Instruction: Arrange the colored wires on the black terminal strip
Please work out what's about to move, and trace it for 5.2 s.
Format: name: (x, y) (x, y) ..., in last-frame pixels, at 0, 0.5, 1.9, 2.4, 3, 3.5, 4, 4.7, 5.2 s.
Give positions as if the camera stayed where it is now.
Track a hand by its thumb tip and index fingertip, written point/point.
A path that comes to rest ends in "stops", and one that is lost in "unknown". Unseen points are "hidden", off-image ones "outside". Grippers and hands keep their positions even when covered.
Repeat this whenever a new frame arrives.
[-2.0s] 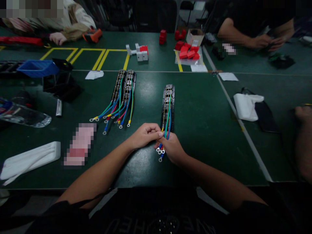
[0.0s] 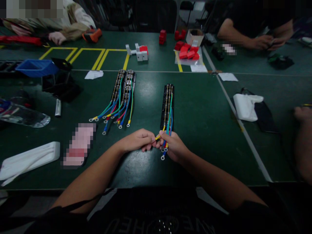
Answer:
left hand: (157, 139)/(155, 147) (157, 140)/(155, 146) (158, 139)/(157, 144) (157, 137)/(157, 144) (158, 138)/(159, 142) (157, 138)/(159, 131) (158, 137)/(162, 137) (159, 137)/(161, 137) (157, 136)/(159, 132)
right hand: (158, 130)/(161, 142) (160, 129)/(163, 136) (162, 127)/(167, 136) (161, 128)/(165, 135) (161, 129)/(166, 135) (161, 130)/(165, 134) (159, 130)/(162, 136) (158, 131)/(162, 137) (160, 129)/(164, 134)

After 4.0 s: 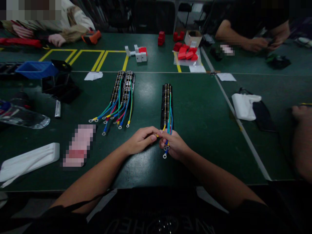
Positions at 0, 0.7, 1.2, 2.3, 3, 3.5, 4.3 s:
left hand: (157, 137)/(161, 137) (158, 136)/(160, 137) (156, 136)/(159, 132) (157, 138)/(157, 134) (157, 141)/(156, 137) stops

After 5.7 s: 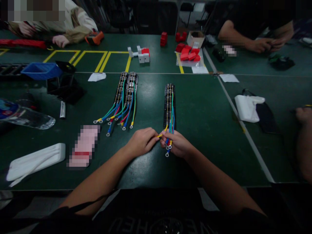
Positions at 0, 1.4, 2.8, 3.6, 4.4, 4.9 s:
left hand: (159, 139)/(158, 139) (159, 139)/(157, 139) (159, 139)/(157, 139) (160, 141)/(157, 146) (159, 140)/(155, 145) (159, 142)/(155, 145)

